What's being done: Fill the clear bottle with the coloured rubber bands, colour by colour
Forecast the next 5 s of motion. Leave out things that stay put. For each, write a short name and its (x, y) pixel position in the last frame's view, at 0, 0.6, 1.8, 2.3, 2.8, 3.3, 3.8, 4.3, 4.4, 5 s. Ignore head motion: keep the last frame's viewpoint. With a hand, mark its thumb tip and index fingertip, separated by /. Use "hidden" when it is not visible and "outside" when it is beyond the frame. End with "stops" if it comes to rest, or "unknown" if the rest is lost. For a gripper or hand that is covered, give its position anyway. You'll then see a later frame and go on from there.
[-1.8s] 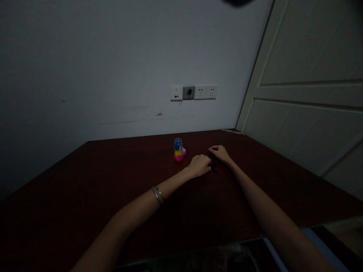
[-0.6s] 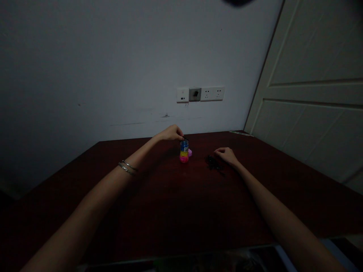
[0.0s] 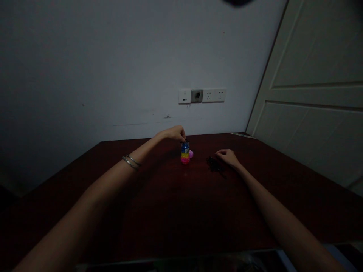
small clear bottle with coloured bands: (185, 153) (185, 153) (185, 152) (185, 151) (186, 151) (191, 153) stops
bunch of black rubber bands: hidden hidden hidden hidden hidden hidden (207, 161) (206, 149) (203, 141) (194, 146)
left hand: (183, 142)/(185, 142) (186, 142)/(187, 142) (188, 157)/(190, 154) (189, 157)/(190, 155) (190, 157)/(192, 153) (196, 158)/(195, 157) stops
right hand: (218, 154)/(216, 155) (218, 154)/(215, 155) (184, 140)/(185, 146) (183, 139)/(185, 148) (200, 140)/(198, 142) (208, 162)/(207, 158) (208, 159)/(207, 159) (208, 147)/(207, 148) (204, 141)/(203, 141) (194, 145)/(193, 145)

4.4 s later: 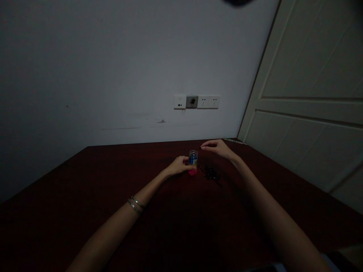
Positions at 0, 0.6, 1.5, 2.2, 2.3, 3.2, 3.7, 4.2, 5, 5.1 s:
bunch of black rubber bands: (201, 150) (192, 155) hidden hidden hidden hidden hidden hidden hidden hidden
bunch of black rubber bands: hidden hidden hidden (208, 173) (209, 172) (197, 150) (192, 152) (192, 153) hidden hidden
right hand: (202, 149)/(200, 149) (193, 154)/(191, 154) unknown

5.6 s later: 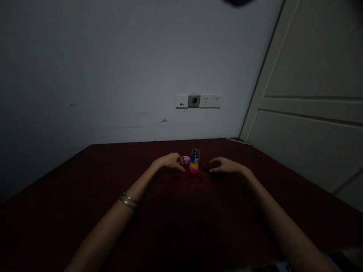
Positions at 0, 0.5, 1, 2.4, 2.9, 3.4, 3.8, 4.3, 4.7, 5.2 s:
bunch of black rubber bands: hidden (211, 173) (211, 173) (196, 149) (194, 150) (194, 150) (194, 152) (194, 152) hidden hidden
left hand: (185, 172)/(184, 168) (175, 178)/(176, 179) (195, 148)/(195, 149) (197, 162)/(198, 160) (198, 162)/(196, 162) (197, 162)/(194, 162) (198, 162)/(194, 163) (198, 162)/(197, 162) (198, 161)/(199, 161) (192, 165)/(189, 163)
right hand: (211, 172)/(208, 165) (214, 176)/(212, 173) (213, 172)/(211, 171) (199, 150)/(196, 150) (194, 151)/(192, 149) (193, 144)/(193, 148) (191, 144)/(192, 149) (192, 142)/(193, 149) (205, 138)/(204, 148) (210, 170)/(209, 167)

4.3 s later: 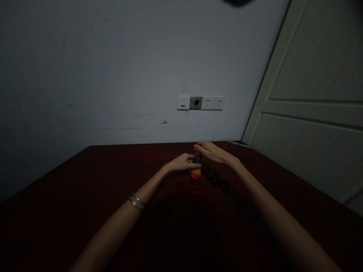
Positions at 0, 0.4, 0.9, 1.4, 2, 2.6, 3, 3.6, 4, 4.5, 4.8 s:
bunch of black rubber bands: hidden hidden hidden (212, 179) (211, 180) (212, 180) (212, 181) (211, 180) (211, 178) (212, 172) (208, 155)
left hand: (201, 167)/(199, 167) (201, 166)/(201, 166) (194, 170)/(191, 168) (182, 190)/(185, 189) (190, 189)/(192, 190) (191, 191)/(191, 191) (195, 151)/(195, 152) (198, 153)/(198, 154) (198, 157)/(197, 153) (199, 166)/(198, 163) (200, 167)/(199, 165)
right hand: (194, 146)/(195, 153) (209, 142)/(207, 153) (213, 176)/(211, 172) (216, 184)/(213, 180) (217, 183)/(213, 180) (216, 183)/(214, 181) (216, 183)/(215, 181) (216, 182)/(216, 180) (214, 179)/(215, 179) (215, 171)/(216, 171) (209, 154)/(208, 153)

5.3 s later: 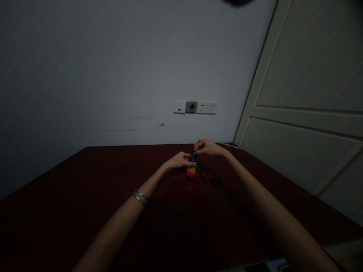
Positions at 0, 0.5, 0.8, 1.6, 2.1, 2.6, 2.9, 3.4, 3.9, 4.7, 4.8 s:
left hand: (196, 165)/(195, 164) (195, 165)/(194, 164) (195, 165)/(193, 165) (195, 165)/(195, 163) (195, 165)/(195, 163) (195, 165)/(195, 163) (194, 165)/(194, 163) (194, 164)/(193, 162) (193, 164)/(194, 162) (188, 160)/(188, 159) (184, 162)/(182, 162)
right hand: (194, 154)/(195, 154) (195, 156)/(193, 156) (194, 157)/(194, 158) (196, 152)/(195, 154) (189, 150)/(197, 158) (189, 149)/(196, 157) (191, 148)/(196, 156) (194, 153)/(194, 154) (194, 153)/(195, 154) (198, 149)/(197, 149) (204, 151)/(201, 151)

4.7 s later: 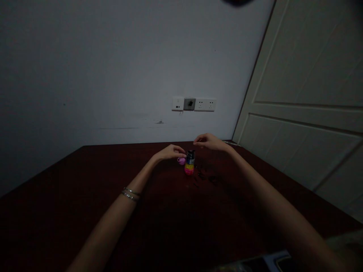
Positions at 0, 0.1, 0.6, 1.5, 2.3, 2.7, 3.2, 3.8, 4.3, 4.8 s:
black rubber band: hidden (196, 180) (197, 179) (200, 178) (199, 155) (193, 150) (193, 150) hidden hidden hidden
bunch of black rubber bands: hidden hidden hidden hidden hidden hidden hidden (210, 179) (210, 176) (194, 151)
left hand: (185, 157)/(185, 157) (181, 159)/(179, 160) (191, 188)/(192, 183) (197, 182)/(195, 184) (197, 156)/(197, 156) (193, 148)/(193, 150) (193, 149)/(193, 150) (172, 147)/(172, 151) (173, 145)/(173, 148) (191, 157)/(190, 152)
right hand: (195, 145)/(194, 146) (201, 148)/(198, 148) (203, 162)/(195, 163) (208, 168)/(203, 170) (214, 167)/(209, 168) (212, 168)/(208, 169) (214, 174)/(208, 172) (212, 181)/(210, 179) (214, 177)/(211, 177) (200, 149)/(197, 150)

